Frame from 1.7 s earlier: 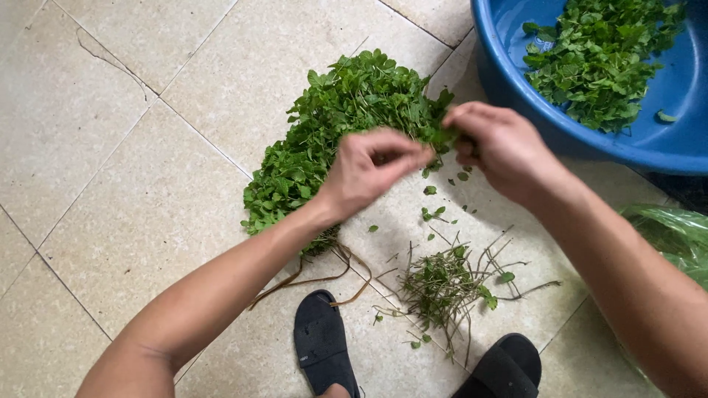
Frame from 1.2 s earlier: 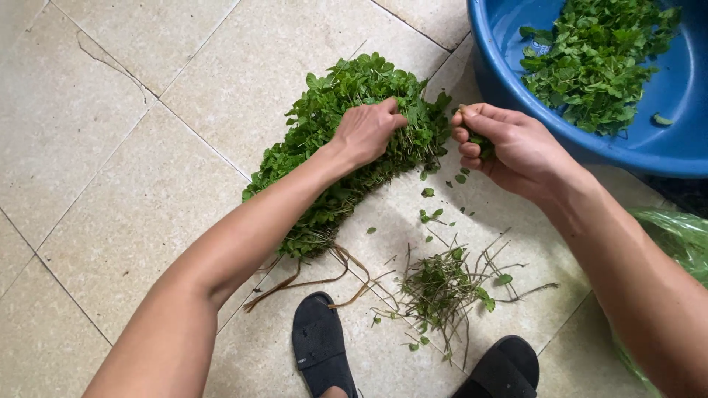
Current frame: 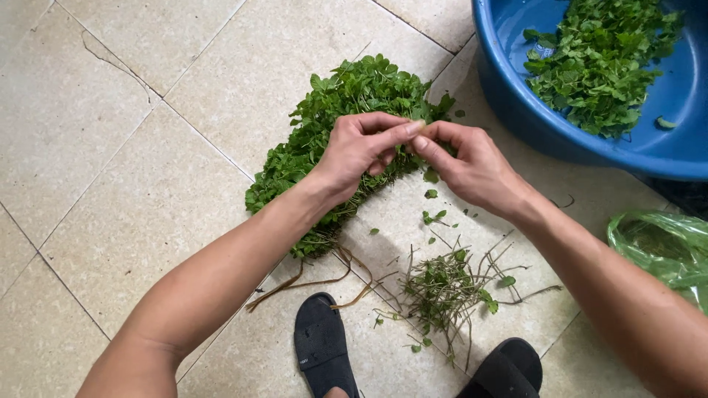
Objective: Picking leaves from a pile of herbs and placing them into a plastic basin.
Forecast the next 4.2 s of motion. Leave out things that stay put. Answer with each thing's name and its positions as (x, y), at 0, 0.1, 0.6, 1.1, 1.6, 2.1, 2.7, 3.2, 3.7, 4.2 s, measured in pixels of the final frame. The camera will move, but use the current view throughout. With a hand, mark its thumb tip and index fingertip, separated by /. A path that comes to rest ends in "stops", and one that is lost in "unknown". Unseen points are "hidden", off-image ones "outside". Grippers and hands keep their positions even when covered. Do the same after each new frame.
handful of picked herb leaves: (445, 148) (445, 150) (483, 149) (480, 162) (475, 165) (445, 136) (447, 134) (452, 137) (475, 126) (457, 142)
leafy herb sprig: (418, 130) (417, 129) (411, 263) hidden hidden hidden hidden hidden hidden hidden
leafy herb sprig: hidden hidden hidden hidden (395, 110) (406, 119) (419, 126) (419, 129) (422, 121) (421, 126)
left hand: (411, 129)/(414, 129) (412, 119)/(415, 123) (410, 264)/(417, 260) (408, 103)/(396, 117) (402, 90)/(394, 88) (410, 109)/(404, 119) (411, 96)/(408, 96) (411, 99)/(412, 96) (411, 106)/(403, 95) (418, 114)/(416, 108)
right hand: (415, 143)/(409, 147) (421, 137)/(409, 148) (484, 110)/(478, 126) (466, 130)/(456, 142) (459, 134)/(454, 148) (409, 134)/(407, 127) (424, 123)/(413, 132) (425, 124)/(415, 134) (445, 111)/(429, 98) (426, 131)/(416, 145)

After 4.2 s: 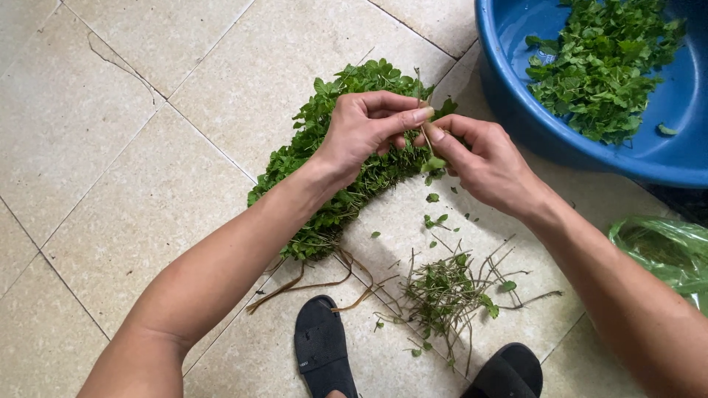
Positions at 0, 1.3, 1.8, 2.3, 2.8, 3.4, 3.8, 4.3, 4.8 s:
handful of picked herb leaves: (460, 144) (481, 151) (460, 145) (475, 146) (489, 147) (503, 159) (493, 163) (474, 168) hidden
short leafy herb sprig: hidden (396, 115) (418, 131) (423, 137) (426, 252) hidden hidden hidden hidden
long leafy herb sprig: hidden hidden hidden hidden hidden (444, 127) (411, 97) (349, 113) (370, 124)
left hand: (422, 115)/(421, 109) (382, 104)/(377, 117) (406, 126)/(407, 126) (413, 116)/(417, 118) (429, 236)/(417, 241) (429, 140)/(428, 142) (413, 56)/(408, 64) (344, 50)/(337, 62) (363, 74)/(359, 87)
right hand: (431, 132)/(420, 146) (471, 116)/(466, 136) (449, 116)/(429, 128) (432, 129)/(415, 145) (490, 113)/(485, 127) (490, 127)/(479, 135) (482, 132)/(469, 141) (458, 140)/(442, 145) (399, 115)/(384, 120)

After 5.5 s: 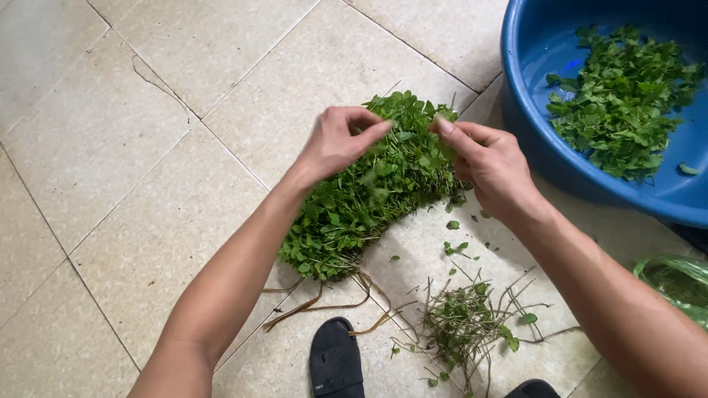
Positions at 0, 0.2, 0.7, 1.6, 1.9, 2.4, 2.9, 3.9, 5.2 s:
handful of picked herb leaves: hidden hidden (478, 146) (466, 162) (462, 167) (503, 174) (494, 190) (506, 187) (487, 159)
long leafy herb sprig: (387, 155) (433, 155) (432, 167) (429, 163) (442, 160) (435, 248) hidden hidden hidden
long-stemmed herb sprig: hidden hidden (420, 227) (420, 227) (420, 227) (420, 227) (442, 222) (457, 174) (451, 141)
left hand: (386, 127)/(381, 125) (431, 155)/(433, 140) (434, 163)/(438, 164) (427, 146)/(434, 143) (435, 150)/(434, 144) (428, 244)/(432, 252) (424, 209)/(427, 212) (434, 167)/(436, 169) (432, 143)/(426, 139)
right hand: (444, 125)/(430, 131) (442, 131)/(427, 138) (444, 137)/(433, 135) (449, 152)/(436, 162) (447, 157)/(440, 166) (495, 146)/(489, 157) (477, 177)/(466, 190) (485, 181)/(482, 194) (483, 133)/(476, 161)

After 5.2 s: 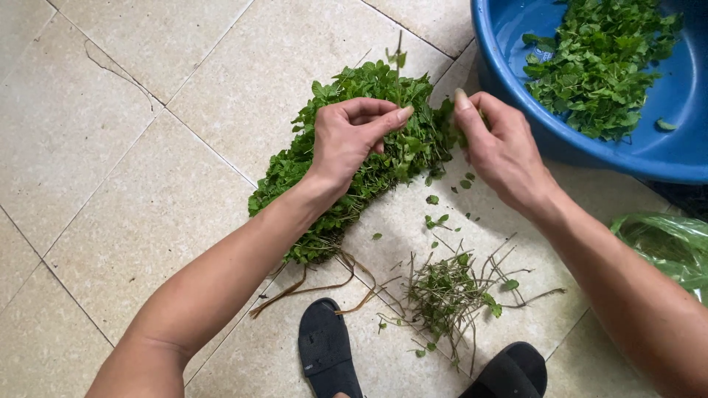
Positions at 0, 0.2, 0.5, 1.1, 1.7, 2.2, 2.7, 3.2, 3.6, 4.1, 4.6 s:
handful of picked herb leaves: (465, 127) (449, 143) (447, 139) (457, 131) (499, 130) (513, 156) (491, 148) (491, 141) (501, 157) (528, 155) (519, 159)
long-stemmed herb sprig: (402, 111) (410, 115) (411, 119) (394, 104) (451, 265) hidden hidden hidden hidden hidden hidden
tiny herb sprig: (436, 221) (436, 221) (436, 221) (436, 221) (436, 221) (440, 188) (467, 152) (459, 124) hidden hidden hidden
left hand: (405, 115)/(399, 111) (404, 114)/(400, 114) (404, 111)/(403, 111) (400, 104)/(401, 101) (441, 283)/(432, 276) (430, 197)/(434, 197) (459, 151)/(466, 146) (462, 112)/(460, 120) (478, 181)/(467, 181) (436, 157)/(448, 146) (444, 123)/(437, 123)
right hand: (458, 100)/(454, 130) (418, 137)/(418, 135) (419, 133)/(420, 136) (436, 121)/(434, 118) (500, 91)/(496, 103) (492, 119)/(483, 134) (474, 125)/(463, 135) (467, 135)/(457, 135) (497, 127)/(480, 131) (523, 126)/(509, 128) (493, 149)/(474, 147)

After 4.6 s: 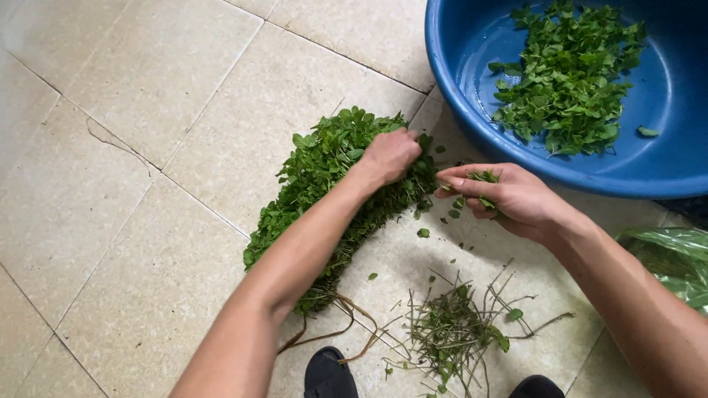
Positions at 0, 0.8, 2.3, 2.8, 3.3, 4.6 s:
handful of picked herb leaves: (482, 188) (442, 186) (432, 197) (435, 192) (433, 193) (511, 187)
leafy herb sprig: (423, 144) (400, 192) (398, 200) (393, 195) (396, 197) hidden
left hand: (415, 156)/(409, 156) (395, 192)/(399, 188) (381, 180)/(391, 180) (380, 173)/(383, 175) (383, 177)/(388, 179) (428, 181)/(430, 181)
right hand: (454, 182)/(439, 180) (408, 173)/(406, 169) (398, 198)/(392, 199) (408, 181)/(404, 187) (402, 192)/(398, 193) (492, 134)/(493, 157)

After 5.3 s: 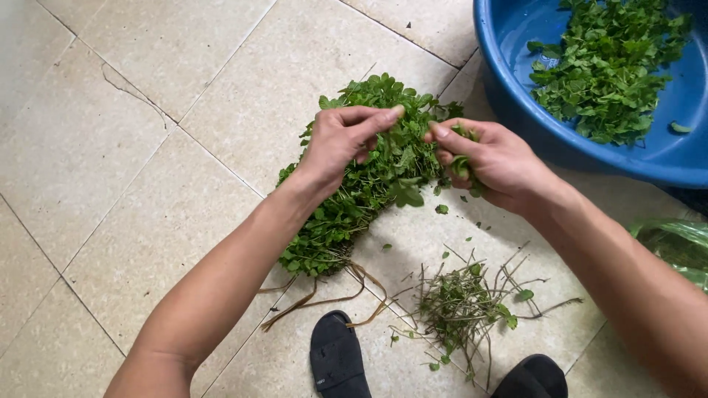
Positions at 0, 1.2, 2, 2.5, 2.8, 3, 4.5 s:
handful of picked herb leaves: (465, 160) (655, 102) (707, 74) (622, 110) hidden hidden hidden
long-stemmed herb sprig: (403, 155) (609, 82) (612, 81) outside (640, 3) (629, 19) (431, 247)
left hand: (392, 116)/(392, 124) (602, 84)/(618, 27) (570, 104)/(573, 61) (531, 70)/(529, 33) (578, 76)/(579, 25) (599, 92)/(607, 30) (430, 259)/(429, 258)
right hand: (440, 126)/(432, 145) (670, 70)/(616, 60) (683, 47)/(677, 59) (663, 63)/(656, 53) (614, 43)/(579, 49) (631, 38)/(594, 45) (455, 171)/(450, 167)

